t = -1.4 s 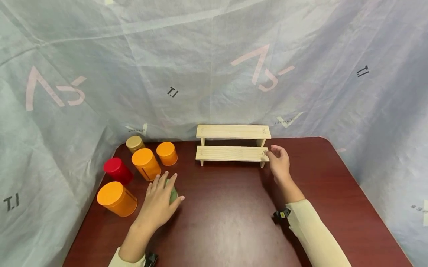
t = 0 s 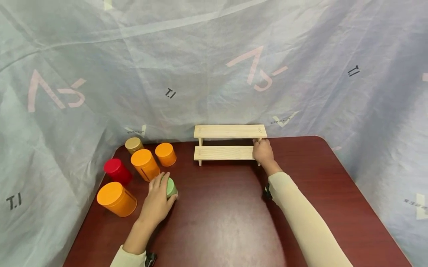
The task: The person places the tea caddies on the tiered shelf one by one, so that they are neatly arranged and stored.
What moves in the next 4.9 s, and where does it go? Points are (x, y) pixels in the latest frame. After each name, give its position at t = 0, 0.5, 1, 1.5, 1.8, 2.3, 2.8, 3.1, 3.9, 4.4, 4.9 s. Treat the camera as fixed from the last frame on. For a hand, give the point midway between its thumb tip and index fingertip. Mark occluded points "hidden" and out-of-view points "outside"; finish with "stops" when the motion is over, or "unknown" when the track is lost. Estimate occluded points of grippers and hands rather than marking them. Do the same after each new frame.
green tea caddy: (169, 189) (171, 187) (178, 174) (186, 159) (191, 152) (191, 144) (194, 140) (195, 137) (200, 133) (202, 131) (204, 129)
left hand: (175, 184) (174, 181) (181, 168) (186, 154) (188, 147) (190, 140) (193, 136) (196, 134) (203, 129) (204, 129) (207, 129)

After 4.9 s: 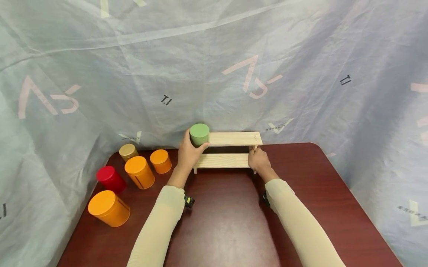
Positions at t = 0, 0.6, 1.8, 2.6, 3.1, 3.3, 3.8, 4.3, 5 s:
left hand: (204, 135) (205, 132) (206, 134) (204, 136) (198, 140) (196, 139) (182, 140) (177, 145) (169, 149)

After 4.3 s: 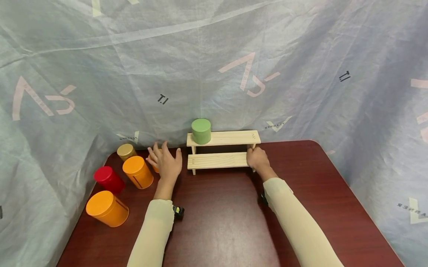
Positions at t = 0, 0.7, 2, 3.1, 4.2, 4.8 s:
short orange tea caddy: (156, 167) (156, 167) (164, 156) (173, 156) (179, 155) (180, 157)
left hand: (175, 145) (167, 148) (165, 155) (172, 153) (179, 152) (182, 153)

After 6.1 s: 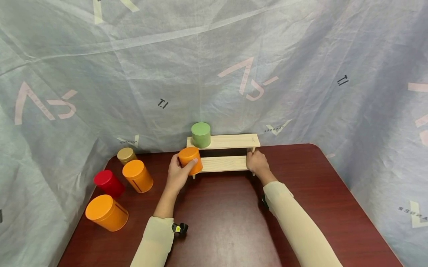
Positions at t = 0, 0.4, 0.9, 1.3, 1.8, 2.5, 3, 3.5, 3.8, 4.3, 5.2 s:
short orange tea caddy: (191, 161) (195, 159) (200, 159) (205, 159) (208, 159) (214, 155) (219, 153) (222, 150) (223, 150) (223, 148) (225, 141)
left hand: (193, 157) (198, 156) (203, 157) (208, 156) (212, 156) (218, 154) (224, 152) (226, 150) (227, 149) (227, 147) (227, 141)

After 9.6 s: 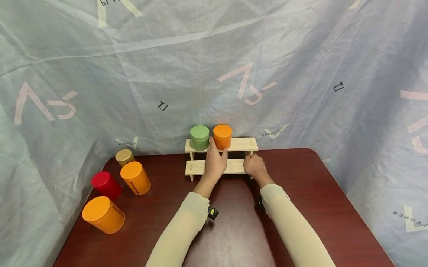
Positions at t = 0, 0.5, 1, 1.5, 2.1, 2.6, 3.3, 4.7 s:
left hand: (220, 142) (221, 146) (223, 152) (226, 158) (223, 163) (221, 169) (217, 174) (198, 192)

